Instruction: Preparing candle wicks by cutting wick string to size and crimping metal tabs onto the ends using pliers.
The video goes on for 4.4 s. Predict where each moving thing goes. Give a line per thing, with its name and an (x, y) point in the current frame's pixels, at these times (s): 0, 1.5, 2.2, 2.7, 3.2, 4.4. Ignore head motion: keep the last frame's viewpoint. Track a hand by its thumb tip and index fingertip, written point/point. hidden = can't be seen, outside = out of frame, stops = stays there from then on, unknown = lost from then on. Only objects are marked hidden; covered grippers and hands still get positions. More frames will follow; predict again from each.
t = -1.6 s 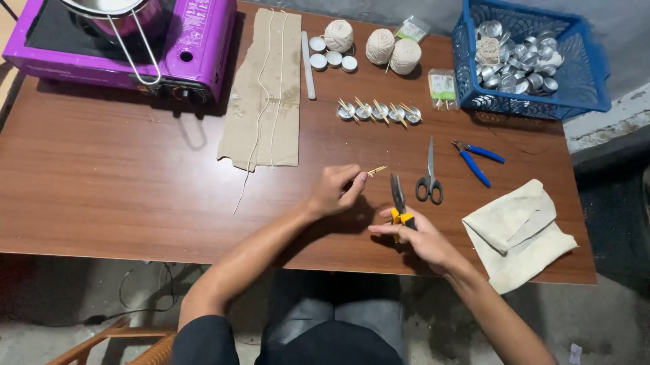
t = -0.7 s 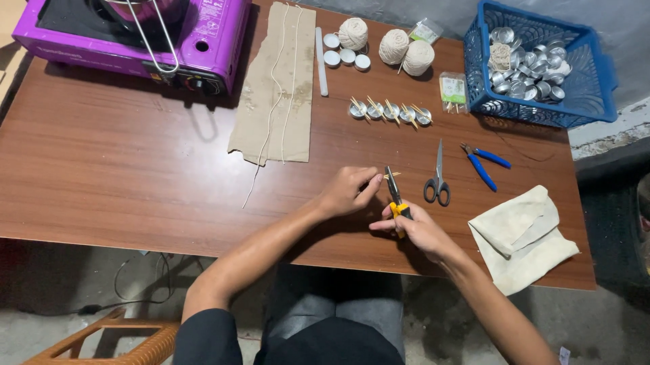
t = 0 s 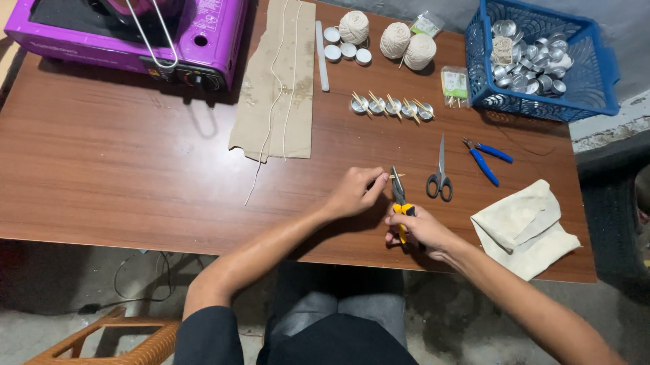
yellow and black needle-nose pliers: (401, 202) (429, 150) (408, 157) (404, 160) (413, 153) (425, 152)
toothpick wick holder with wick: (391, 176) (358, 151) (379, 159) (379, 165) (373, 150) (371, 151)
left hand: (387, 177)/(377, 190) (354, 149)/(344, 164) (374, 158)/(362, 174) (377, 164)/(366, 176) (366, 149)/(360, 168) (364, 152)/(358, 166)
right hand: (383, 219)/(385, 220) (410, 152)/(403, 146) (388, 160)/(384, 154) (381, 165)/(381, 162) (400, 162)/(391, 150) (427, 160)/(415, 135)

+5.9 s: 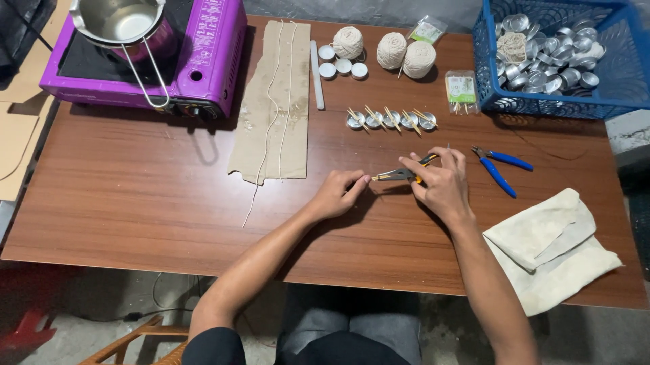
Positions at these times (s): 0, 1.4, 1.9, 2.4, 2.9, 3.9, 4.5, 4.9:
yellow and black needle-nose pliers: (410, 174) (411, 175) (411, 177) (414, 176) (411, 174) (414, 173) (486, 150) (477, 149)
left hand: (368, 177)/(359, 193) (366, 178)/(357, 193) (367, 179)/(359, 195) (369, 178)/(365, 196) (368, 175)/(366, 192) (368, 177)/(363, 194) (361, 168)/(358, 188) (360, 167)/(358, 186)
right hand: (416, 180)/(407, 162) (419, 176)/(414, 161) (411, 176)/(416, 164) (412, 173)/(421, 166) (410, 171)/(420, 165) (407, 172)/(418, 156) (473, 157)/(500, 148) (464, 156)/(481, 154)

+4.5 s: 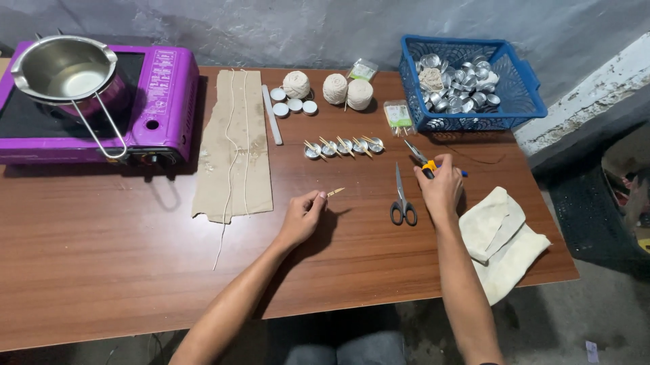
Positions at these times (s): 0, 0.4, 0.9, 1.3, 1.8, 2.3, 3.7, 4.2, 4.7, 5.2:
yellow and black needle-nose pliers: (427, 164) (419, 164) (413, 161) stops
toothpick wick holder with wick: (331, 193) (331, 191) (332, 192) (340, 204) (340, 206) (341, 203) (336, 194) stops
small aluminum tealight cup: hidden hidden hidden hidden hidden hidden (455, 101) (380, 162) stops
left hand: (323, 194)/(323, 212) (321, 193)/(322, 211) (324, 194)/(323, 211) (332, 202)/(325, 220) (334, 205)/(326, 221) (335, 201)/(327, 219) (328, 194)/(326, 211) stops
right hand: (417, 171)/(437, 162) (410, 172)/(424, 168) (409, 165)/(414, 162) (345, 206)/(346, 202) (344, 209)/(342, 202) (345, 204)/(343, 202) (445, 102)/(446, 97) (382, 172)/(378, 169) (374, 180)/(373, 175) (386, 173)/(386, 169)

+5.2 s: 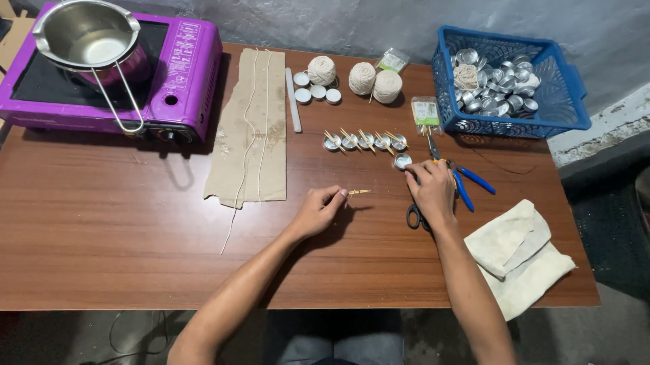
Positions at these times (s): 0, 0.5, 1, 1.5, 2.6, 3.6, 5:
toothpick wick holder with wick: (354, 192) (356, 192) (358, 193) (360, 195) (401, 157) stops
left hand: (346, 191)/(344, 209) (346, 192)/(343, 209) (347, 194)/(344, 210) (350, 196)/(345, 212) (352, 199)/(346, 215) (350, 199)/(345, 214) (257, 169)/(261, 161)
right hand: (407, 173)/(407, 169) (407, 168)/(405, 166) (368, 197)/(367, 191) (370, 196)/(367, 194) (414, 168)/(415, 166) (419, 168)/(420, 164) (437, 160)/(447, 186)

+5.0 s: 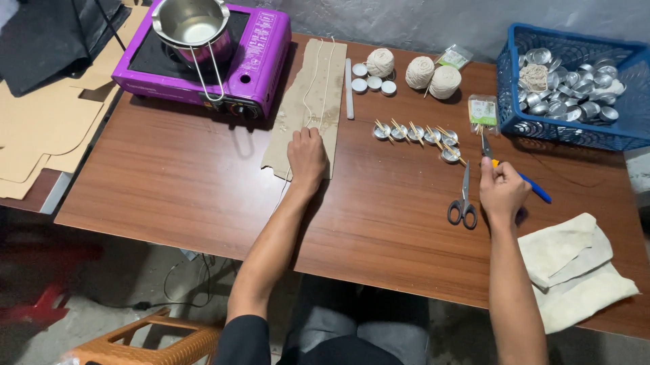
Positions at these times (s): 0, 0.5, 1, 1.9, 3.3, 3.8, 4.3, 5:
black-handled scissors: (464, 198) (464, 198) (461, 199) (416, 200) (342, 183) stops
long waxed wick string: (326, 96) (326, 96) (326, 96) (326, 96) (319, 107) stops
left hand: (310, 148)/(314, 141) (323, 165)/(315, 164) (307, 180)/(301, 177) (305, 179)/(301, 184) stops
right hand: (488, 158)/(495, 185) (486, 174)/(494, 188) (453, 218)/(468, 224) (410, 227)/(405, 223) (347, 193)/(356, 199) stops

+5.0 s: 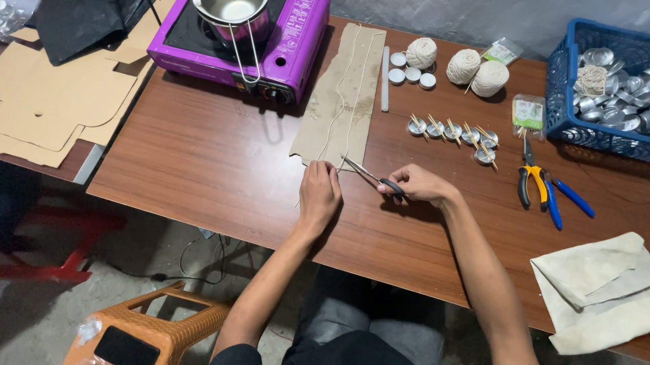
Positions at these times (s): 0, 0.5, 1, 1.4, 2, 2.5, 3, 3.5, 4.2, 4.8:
black-handled scissors: (375, 179) (374, 182) (373, 182) (379, 175) (498, 221) (509, 214) (512, 221) stops
short wick piece: hidden hidden hidden (339, 171) (407, 190) (435, 189) (429, 182) (432, 189) (435, 183) (434, 183)
left hand: (333, 171)/(331, 173) (334, 171)/(331, 173) (333, 171)/(331, 174) (331, 169)/(331, 171) (397, 192)/(398, 188) (420, 188)/(426, 178) (419, 186)/(424, 176) (422, 191)/(427, 182) (410, 170)/(422, 160) (420, 170)/(411, 183)
right hand: (379, 191)/(389, 196) (379, 194)/(390, 199) (378, 196)/(389, 200) (381, 192)/(391, 196) (497, 243)/(507, 246) (493, 222)/(496, 216) (433, 187)/(433, 184) (436, 192)/(436, 191) (443, 187)/(444, 185) (537, 153)/(533, 149)

